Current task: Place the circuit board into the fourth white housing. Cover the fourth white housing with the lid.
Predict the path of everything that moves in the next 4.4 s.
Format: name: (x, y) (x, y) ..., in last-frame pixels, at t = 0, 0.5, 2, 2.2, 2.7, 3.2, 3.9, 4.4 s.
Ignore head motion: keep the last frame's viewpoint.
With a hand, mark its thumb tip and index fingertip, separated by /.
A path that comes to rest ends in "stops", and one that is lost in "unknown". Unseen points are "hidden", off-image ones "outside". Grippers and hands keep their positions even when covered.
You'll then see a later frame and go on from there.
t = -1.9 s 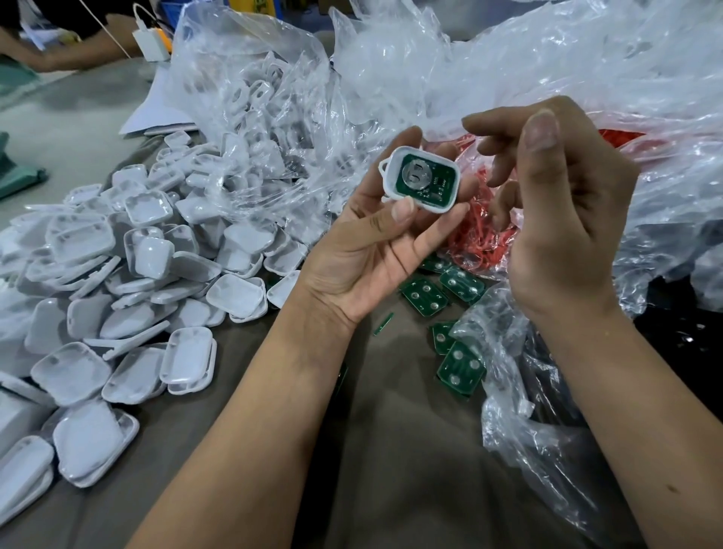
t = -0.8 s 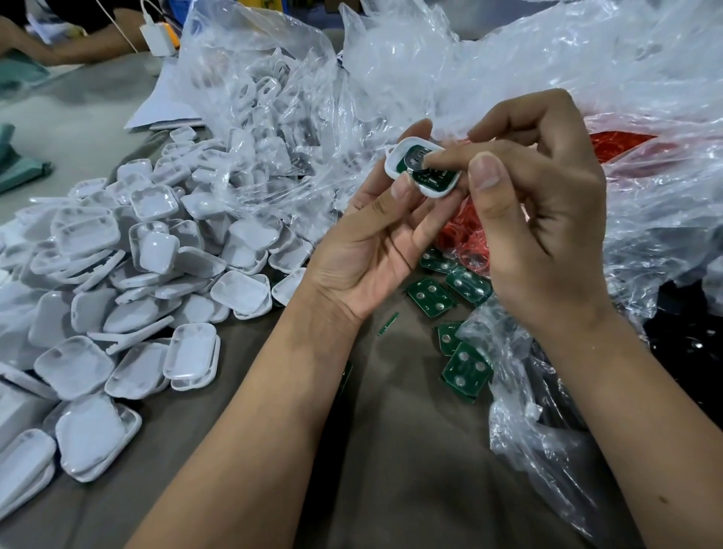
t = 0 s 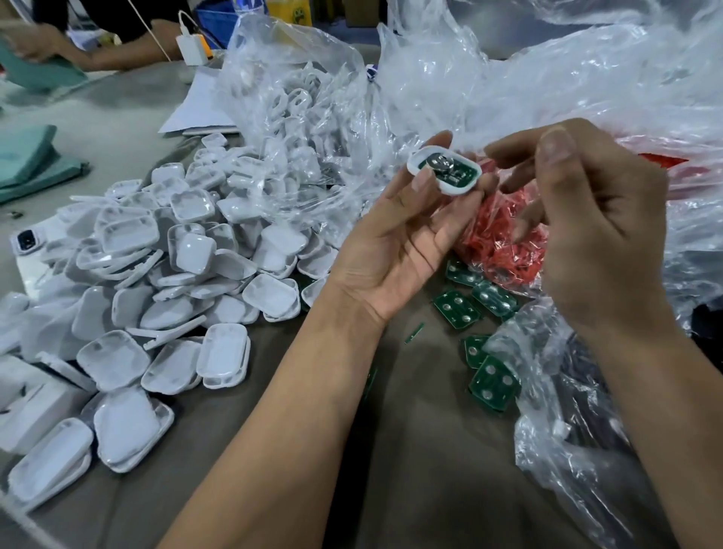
white plastic housing with loop: (444, 170) (278, 98) (381, 142) (399, 146) (435, 174) (445, 181) (462, 206) (465, 208)
green circuit board with battery: (447, 170) (278, 91) (384, 141) (400, 146) (439, 174) (449, 179) (463, 202) hidden
white plastic lid: hidden (341, 326) (459, 228) (465, 218) (541, 194) (515, 177) (495, 177) (478, 189)
left hand: (458, 189)/(463, 153) (276, 117)/(294, 88) (393, 162)/(399, 130) (411, 168)/(415, 131) (454, 209)/(447, 149) (462, 221)/(441, 168) (499, 221)/(455, 193) (482, 229)/(458, 201)
right hand: (545, 134)/(497, 156) (363, 256)/(336, 248) (451, 237)/(452, 220) (452, 228)/(457, 211) (538, 150)/(541, 186) (526, 174)/(531, 145) (491, 175)/(513, 155) (477, 191)/(498, 162)

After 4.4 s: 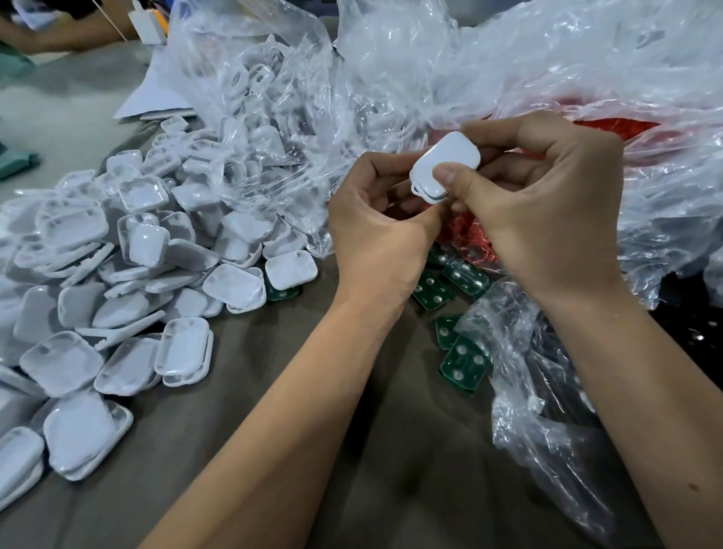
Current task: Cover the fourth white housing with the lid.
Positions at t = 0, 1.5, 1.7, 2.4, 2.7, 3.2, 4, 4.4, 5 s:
white plastic housing with loop: (433, 185) (447, 197) (446, 197) (447, 187) (451, 193) (452, 196) (442, 202) stops
white plastic lid: (445, 163) (453, 188) (451, 189) (451, 195) (452, 191) (451, 192) (444, 200) (444, 199) (442, 194)
left hand: (451, 206)/(424, 177) (430, 187)/(423, 192) (431, 193)/(423, 195) (439, 191)/(433, 186) (437, 183)/(434, 181) (446, 198)/(438, 188) (439, 188)/(429, 201) (435, 184)/(431, 200) (434, 190)/(427, 196)
right hand: (442, 165)/(464, 134) (433, 197)/(449, 163) (431, 200)/(448, 169) (458, 162)/(454, 162) (463, 156)/(457, 170) (463, 162)/(462, 169) (451, 180)/(446, 185) (450, 178)/(445, 186) (450, 184)/(453, 184)

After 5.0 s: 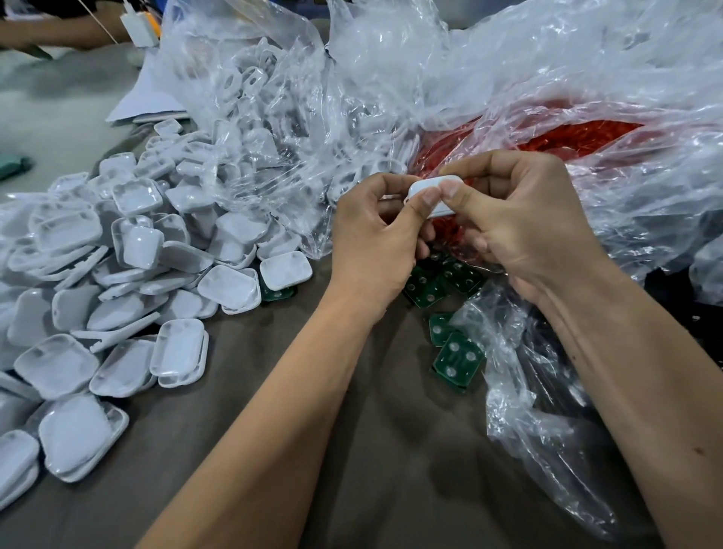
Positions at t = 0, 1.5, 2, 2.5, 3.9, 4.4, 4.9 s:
white plastic housing with loop: (435, 199) (432, 168) (423, 179) (441, 201) (443, 196) (450, 192) (489, 121)
left hand: (427, 190)/(421, 196) (410, 182)/(409, 173) (409, 193)/(386, 156) (424, 199)/(426, 194) (443, 208)/(436, 206) (451, 201)/(444, 203) (420, 159)/(433, 173)
right hand: (443, 184)/(445, 184) (423, 182)/(451, 167) (424, 181)/(436, 148) (437, 178)/(432, 195) (444, 173)/(458, 193) (453, 165)/(456, 192) (497, 105)/(470, 110)

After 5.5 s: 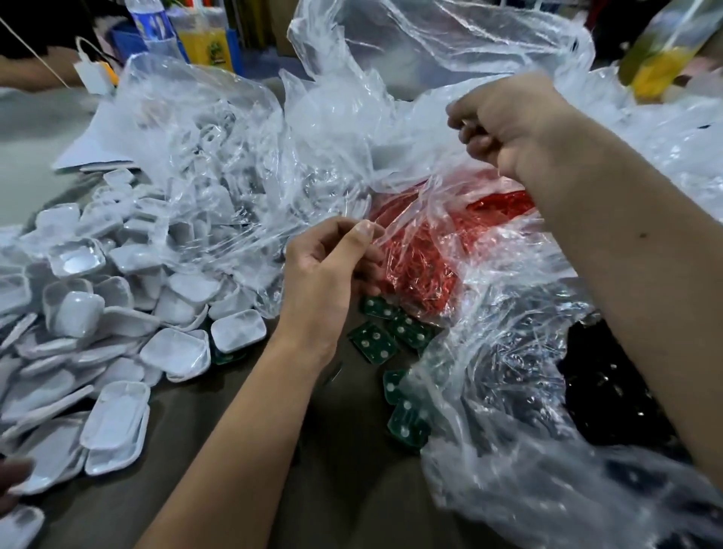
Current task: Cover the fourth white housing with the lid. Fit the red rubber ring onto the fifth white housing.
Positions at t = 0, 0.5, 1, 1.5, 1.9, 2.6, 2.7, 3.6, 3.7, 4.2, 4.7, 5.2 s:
white plastic lid: (238, 331) (238, 331) (238, 331) (238, 331) (238, 331) (238, 331) (238, 331) (238, 331) (238, 331) (225, 348) (334, 320) (349, 267)
left hand: (367, 226)/(381, 236) (366, 228)/(379, 235) (379, 233)/(385, 242) (226, 208)/(228, 169) (251, 242)/(240, 218) (276, 228)/(275, 215) (292, 220)/(288, 216) (210, 223)/(216, 190) (159, 212)/(167, 180) (170, 213)/(184, 189) (313, 242)/(309, 246) (289, 195)/(295, 190)
right hand: (454, 123)/(464, 106) (438, 70)/(429, 42) (453, 161)/(454, 172) (342, 150)/(325, 162) (282, 225)/(271, 220) (377, 160)/(386, 162) (432, 159)/(425, 161) (281, 226)/(269, 232) (241, 279)/(247, 282) (238, 355)/(248, 325) (320, 351)/(320, 317) (356, 262)/(360, 236)

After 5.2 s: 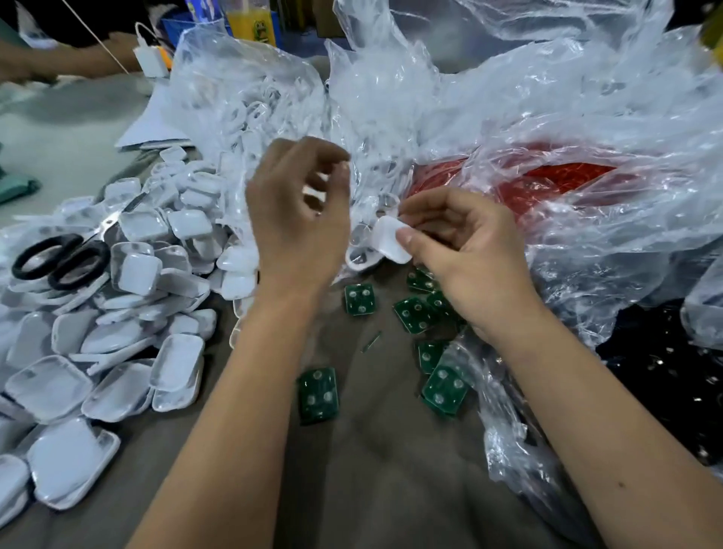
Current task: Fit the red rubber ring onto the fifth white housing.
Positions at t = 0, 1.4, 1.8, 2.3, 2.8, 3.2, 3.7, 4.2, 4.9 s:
white plastic lid: (392, 239) (362, 345) stops
white plastic housing with holes: hidden (359, 185) (490, 208) (529, 222) (511, 207) (511, 211) (467, 201) (386, 210) (372, 234)
left hand: (335, 167)/(341, 162) (351, 155)/(345, 182) (483, 187)/(479, 189) (522, 217)/(533, 210) (526, 209)/(527, 194) (509, 212)/(520, 194) (470, 199)/(475, 178) (410, 226)/(400, 198) (384, 218)/(385, 210)
right hand: (398, 235)/(403, 209) (385, 257)/(378, 258) (561, 281)/(574, 298) (590, 339)/(582, 320) (601, 242)/(616, 255) (649, 166)/(620, 176) (564, 172)/(556, 184) (568, 65)/(557, 116) (411, 208)/(397, 221)

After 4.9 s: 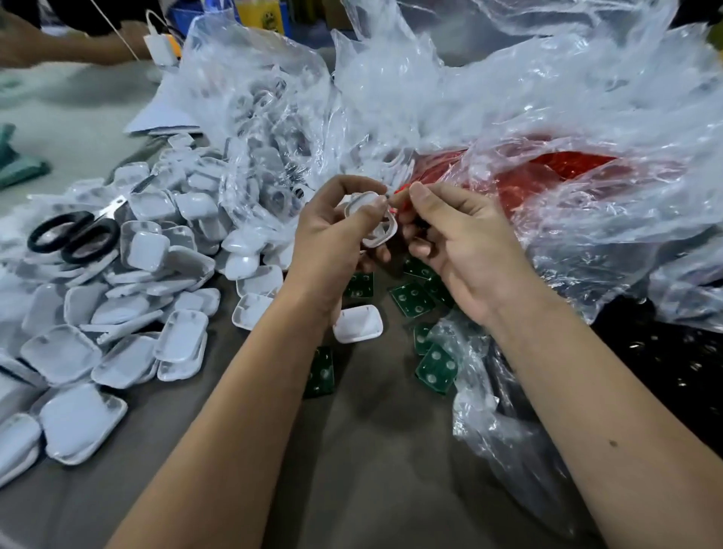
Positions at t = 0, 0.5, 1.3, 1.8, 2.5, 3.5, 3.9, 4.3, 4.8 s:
white plastic housing with holes: (372, 220) (387, 233) (375, 231) (385, 225) (393, 228) (374, 237) (376, 231) (382, 193) (371, 193)
red rubber ring: (394, 207) (405, 199) (397, 187) (408, 171) (431, 166) (413, 176) (416, 174) (443, 163) (423, 179)
small black button piece: hidden hidden (443, 213) hidden hidden hidden hidden (461, 222) (460, 221)
left hand: (383, 204)/(384, 196) (402, 215)/(402, 213) (398, 209)/(400, 209) (396, 187)/(396, 207) (392, 182)/(407, 195) (398, 199)/(402, 204) (389, 201)/(408, 197) (394, 223)/(395, 179) (349, 168)/(384, 188)
right hand: (410, 195)/(395, 207) (410, 194)/(408, 204) (394, 211)/(388, 184) (408, 190)/(394, 179) (450, 159)/(402, 169) (418, 188)/(387, 169) (421, 187)/(399, 164) (449, 168)/(425, 164) (429, 188)/(415, 176)

